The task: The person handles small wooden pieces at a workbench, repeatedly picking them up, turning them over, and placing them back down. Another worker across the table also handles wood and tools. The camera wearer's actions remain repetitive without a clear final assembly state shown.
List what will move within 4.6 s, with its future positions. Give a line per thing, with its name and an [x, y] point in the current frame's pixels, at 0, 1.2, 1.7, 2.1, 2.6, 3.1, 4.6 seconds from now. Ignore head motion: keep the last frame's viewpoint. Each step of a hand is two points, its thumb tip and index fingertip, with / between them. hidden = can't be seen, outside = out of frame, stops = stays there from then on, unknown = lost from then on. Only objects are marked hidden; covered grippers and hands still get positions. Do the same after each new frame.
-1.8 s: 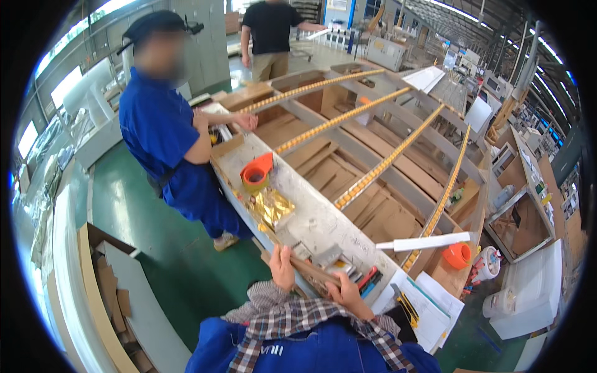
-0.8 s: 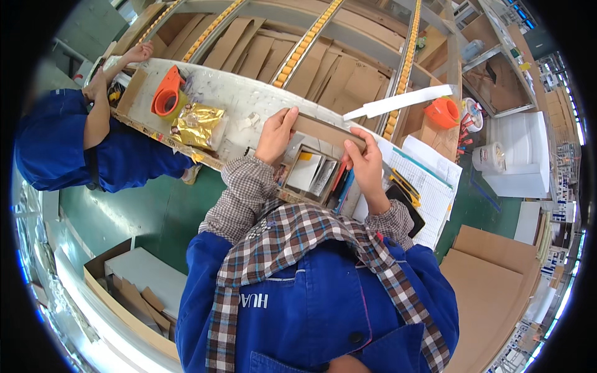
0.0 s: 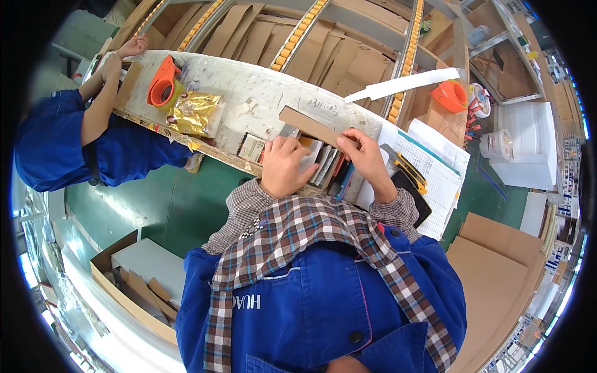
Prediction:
left hand: [312, 162]/[307, 152] [292, 149]/[285, 126] [289, 150]/[290, 137] [313, 162]/[309, 159] [305, 159]/[300, 156] [305, 154]/[305, 152] [301, 161]/[286, 158]

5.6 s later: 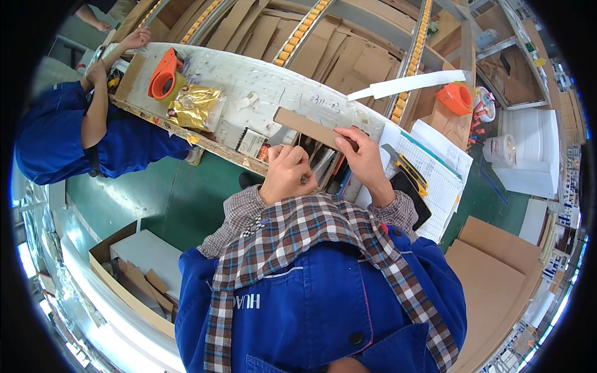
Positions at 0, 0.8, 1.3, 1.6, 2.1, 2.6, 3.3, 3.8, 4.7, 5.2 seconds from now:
flat brown wooden strip: [314, 130] [314, 130] [320, 132] [309, 131] [313, 133] [315, 130] [302, 133] [297, 134] [305, 134] [313, 133]
left hand: [309, 177]/[303, 178] [294, 158]/[291, 156] [302, 152]/[305, 143] [292, 153]/[292, 142] [295, 149]/[292, 144] [298, 147]/[298, 135] [287, 151]/[285, 131] [276, 151]/[287, 142] [292, 154]/[296, 147] [298, 154]/[296, 149]
right hand: [338, 140]/[338, 131] [336, 143]/[336, 134] [340, 143]/[340, 134] [326, 144]/[329, 134] [329, 146]/[333, 136] [337, 139]/[337, 133] [321, 143]/[322, 135] [318, 140]/[318, 133] [330, 143]/[331, 137] [336, 145]/[335, 136]

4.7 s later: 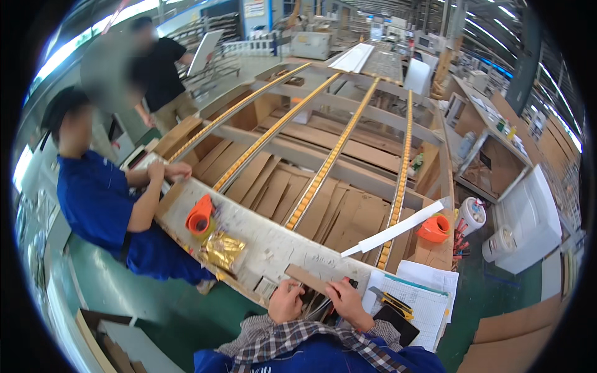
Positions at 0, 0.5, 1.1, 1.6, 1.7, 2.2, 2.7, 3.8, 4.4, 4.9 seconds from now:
flat brown wooden strip: [312, 281] [318, 280] [319, 280] [319, 280] [323, 279] [316, 283] [320, 279] stops
left hand: [300, 295]/[304, 290] [305, 295]/[304, 291] [303, 276]/[302, 258] [315, 276]/[312, 269] [314, 273]/[308, 264] [305, 275]/[299, 264] [310, 272]/[302, 259] [318, 281]/[322, 275] [309, 265]/[308, 253] [270, 227]/[279, 225]
right hand: [330, 288]/[332, 283] [335, 289]/[335, 283] [335, 289]/[338, 285] [336, 289]/[340, 287] [337, 290]/[340, 287] [332, 291]/[335, 286] [333, 289]/[340, 280] [339, 291]/[344, 286] stops

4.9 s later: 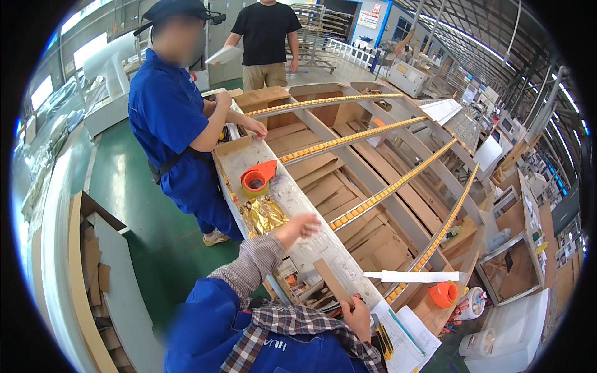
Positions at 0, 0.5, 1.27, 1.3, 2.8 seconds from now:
flat brown wooden strip: [334, 283] [334, 267] [295, 249] [297, 249] [300, 248]
left hand: [312, 218]/[318, 220] [317, 258]/[314, 249] [292, 252]/[286, 248] stops
right hand: [342, 302]/[349, 298] [366, 276]/[371, 273] [334, 200]/[313, 194] [335, 201]/[315, 195] [337, 214]/[321, 213]

